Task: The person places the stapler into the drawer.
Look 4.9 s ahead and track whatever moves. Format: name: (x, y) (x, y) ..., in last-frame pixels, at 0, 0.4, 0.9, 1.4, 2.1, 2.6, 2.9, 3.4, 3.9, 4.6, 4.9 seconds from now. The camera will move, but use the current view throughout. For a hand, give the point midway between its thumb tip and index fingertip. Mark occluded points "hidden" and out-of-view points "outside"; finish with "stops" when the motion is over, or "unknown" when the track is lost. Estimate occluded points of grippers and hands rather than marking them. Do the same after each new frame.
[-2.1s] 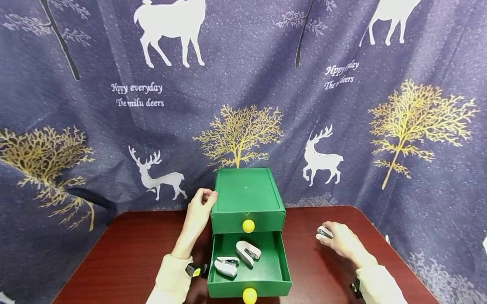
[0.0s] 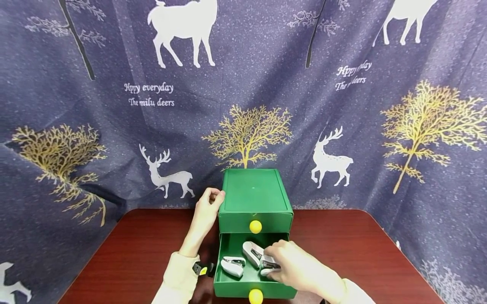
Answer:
right hand: (267, 272) (267, 275) (268, 275) (268, 275) (265, 272) (262, 264) (263, 264) (263, 280) (253, 301) (252, 297) (252, 294)

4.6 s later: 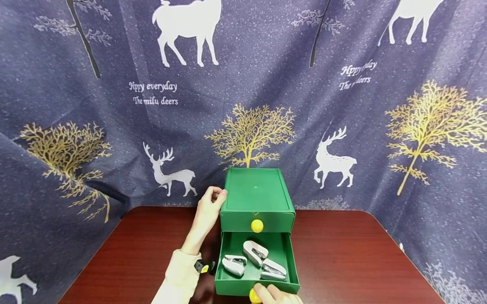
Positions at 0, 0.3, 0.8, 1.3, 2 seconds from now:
green drawer with yellow knob: (257, 270) (257, 268) (257, 261) (257, 254) (256, 247)
right hand: (253, 295) (253, 293) (254, 283) (254, 270) (254, 256)

